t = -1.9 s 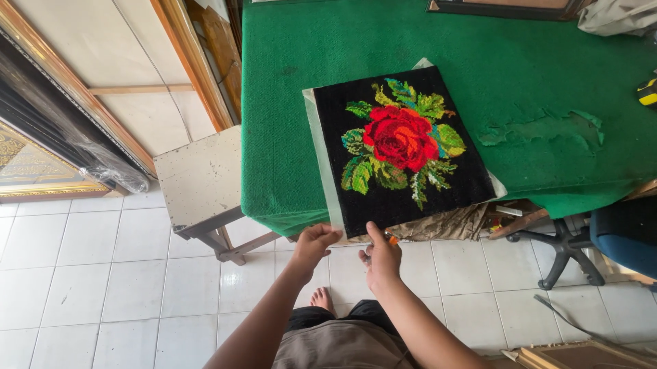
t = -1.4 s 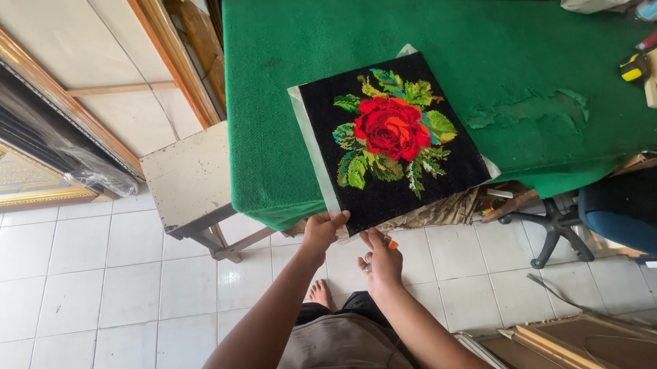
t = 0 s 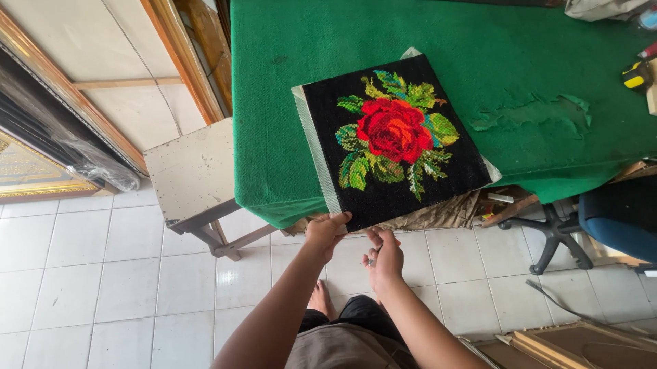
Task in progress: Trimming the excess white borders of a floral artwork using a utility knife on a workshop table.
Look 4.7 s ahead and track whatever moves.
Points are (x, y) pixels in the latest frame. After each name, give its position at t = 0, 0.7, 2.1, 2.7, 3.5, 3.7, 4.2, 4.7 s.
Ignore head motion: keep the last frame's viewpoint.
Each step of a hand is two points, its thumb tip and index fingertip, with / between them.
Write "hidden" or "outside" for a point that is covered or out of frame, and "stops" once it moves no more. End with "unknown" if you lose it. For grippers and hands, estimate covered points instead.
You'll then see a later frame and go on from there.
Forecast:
small metal stapler with orange tip: (374, 254) (381, 237) (360, 243) (356, 237) (387, 237) (390, 237) (429, 233) (418, 234)
left hand: (350, 216)/(339, 218) (351, 215)/(347, 220) (353, 204)/(343, 219) (350, 201)/(351, 216) (364, 220)/(355, 225) (359, 216)/(350, 241) (353, 223)/(348, 229) (353, 220)/(348, 228)
right hand: (377, 229)/(375, 232) (367, 211)/(371, 225) (348, 215)/(351, 224) (355, 218)/(353, 223) (367, 216)/(370, 226) (374, 214)/(376, 224) (414, 212)/(417, 216) (401, 216)/(405, 220)

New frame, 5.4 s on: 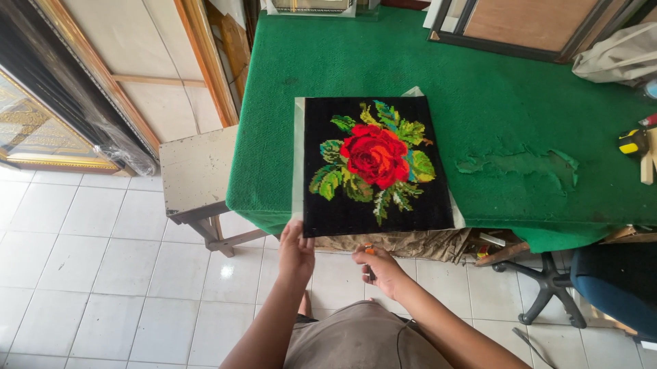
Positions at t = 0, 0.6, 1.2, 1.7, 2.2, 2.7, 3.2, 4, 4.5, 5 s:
black embroidered rose artwork: (375, 164) (373, 163) (372, 159) (348, 136) (371, 167) (361, 179) (358, 181) (362, 189) (359, 177) (354, 171)
small metal stapler with orange tip: (370, 262) (400, 231) (397, 243) (435, 235) (444, 214) (384, 249) (414, 262) (452, 226) (414, 245) (440, 221)
left hand: (301, 222)/(292, 221) (343, 221)/(339, 228) (336, 217)/(329, 215) (288, 194)/(287, 185) (263, 159)/(297, 158) (351, 270)/(354, 256) (333, 238)/(334, 237) (276, 184)/(302, 187) (298, 217)/(313, 225) (343, 234)/(338, 222)
right hand: (351, 256)/(356, 252) (384, 221)/(381, 221) (385, 232)/(385, 233) (435, 222)/(431, 210) (447, 194)/(452, 204) (384, 231)/(391, 235) (420, 247)/(422, 243) (455, 210)/(453, 217) (413, 224)/(417, 232) (442, 197)/(439, 197)

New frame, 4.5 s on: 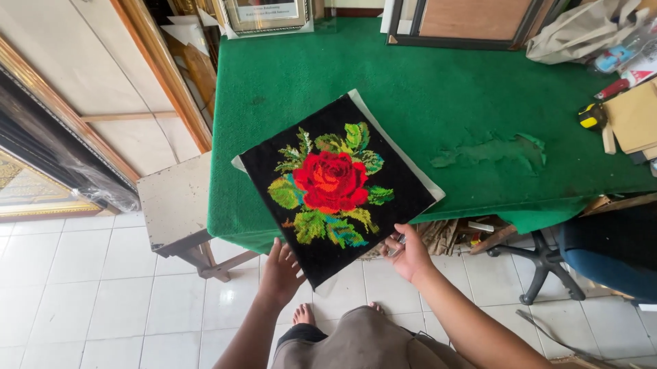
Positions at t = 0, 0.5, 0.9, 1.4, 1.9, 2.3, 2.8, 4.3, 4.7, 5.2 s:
black embroidered rose artwork: (335, 188) (327, 182) (326, 188) (331, 186) (335, 187) (339, 185) (336, 185) (348, 180) (339, 181) (345, 179)
small metal stapler with orange tip: (397, 246) (420, 219) (430, 258) (410, 258) (354, 283) (318, 269) (309, 272) (316, 268) (314, 269) (322, 264)
left hand: (279, 235)/(296, 241) (324, 246)/(319, 235) (362, 251)/(345, 244) (293, 247)/(290, 256) (279, 272)/(277, 261) (281, 263)/(277, 267) (282, 258)/(276, 258) (294, 234)/(288, 248) (294, 259)/(287, 249) (291, 268)/(284, 277)
right hand: (394, 226)/(399, 233) (417, 196)/(415, 196) (439, 231)/(430, 234) (416, 229)/(418, 243) (348, 271)/(350, 255) (306, 261)/(312, 255) (298, 258)/(304, 256) (301, 258)/(312, 255) (300, 256)/(310, 255) (310, 255)/(319, 254)

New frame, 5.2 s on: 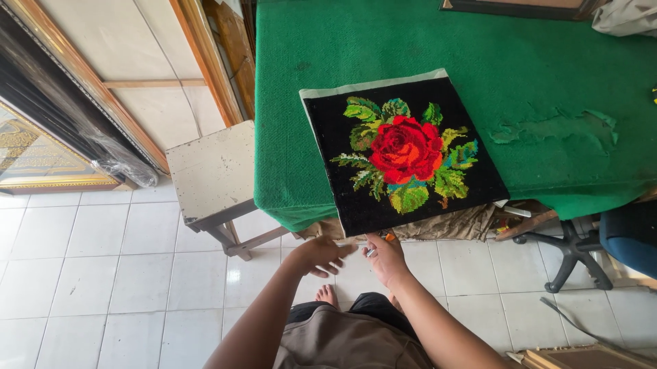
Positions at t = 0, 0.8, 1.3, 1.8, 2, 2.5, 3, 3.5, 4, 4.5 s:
small metal stapler with orange tip: (378, 245) (362, 259) (373, 254) (376, 254) (376, 258) (372, 259) (379, 254) (375, 251) (374, 247) (364, 261)
left hand: (358, 247)/(344, 257) (353, 224)/(344, 227) (336, 208)/(332, 215) (347, 223)/(345, 229) (347, 223)/(345, 228) (346, 224)/(345, 228) (339, 201)/(354, 218) (337, 231)/(331, 210) (356, 234)/(356, 236) (351, 230)/(333, 228)
right hand: (365, 235)/(373, 234) (360, 237)/(357, 244) (359, 234)/(362, 236) (359, 241)/(367, 238) (359, 241)/(370, 237) (352, 239)/(361, 237) (365, 237)/(369, 232) (365, 236)/(371, 237) (359, 232)/(367, 234) (367, 236)/(358, 247)

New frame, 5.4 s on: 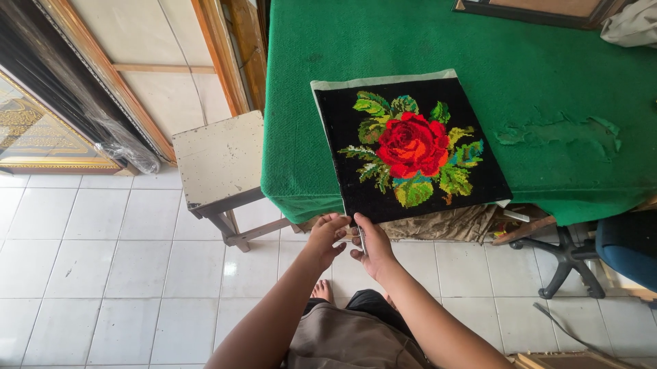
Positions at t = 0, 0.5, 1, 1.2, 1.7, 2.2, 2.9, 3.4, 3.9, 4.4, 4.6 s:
black embroidered rose artwork: (413, 151) (412, 151) (506, 89) stops
small metal stapler with orange tip: (362, 240) (366, 243) (401, 255) (449, 231) (603, 202) outside outside outside outside outside outside
left hand: (353, 219)/(338, 217) (319, 209)/(339, 222) (388, 272)/(389, 268) (454, 246)/(446, 226) (594, 206)/(588, 194) outside outside outside outside outside outside
right hand: (354, 212)/(355, 224) (354, 214)/(358, 227) (406, 246)/(394, 246) (452, 232)/(451, 224) (643, 208)/(645, 197) outside outside outside outside outside outside

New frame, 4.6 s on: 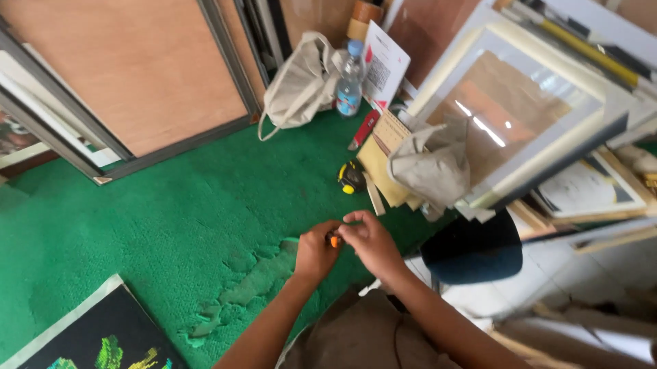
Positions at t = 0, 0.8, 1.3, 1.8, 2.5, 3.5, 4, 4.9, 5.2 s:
small metal stapler with orange tip: (335, 239) (348, 257) (343, 266) (337, 265) (328, 260) (325, 207) (303, 161) (339, 112) (319, 154)
tan-covered notebook: (383, 171) (383, 171) (383, 171) (383, 171) (383, 171) (350, 182) (359, 189) stops
small green and white staple box: hidden hidden hidden hidden hidden hidden (373, 105) (368, 106) (344, 120)
left hand: (340, 235)/(344, 230) (347, 255)/(348, 253) (344, 263)/(343, 261) (333, 265)/(335, 260) (324, 261)/(323, 242) (326, 187)/(336, 189) (295, 141)/(313, 157) (353, 111)/(342, 103) (324, 124)/(328, 134)
right hand: (341, 230)/(345, 222) (386, 292)/(386, 293) (364, 278)/(362, 276) (385, 306)/(390, 299) (352, 228)/(349, 209) (349, 197)/(352, 179) (410, 80)/(404, 84) (366, 103)/(370, 100) (351, 108)/(341, 98)

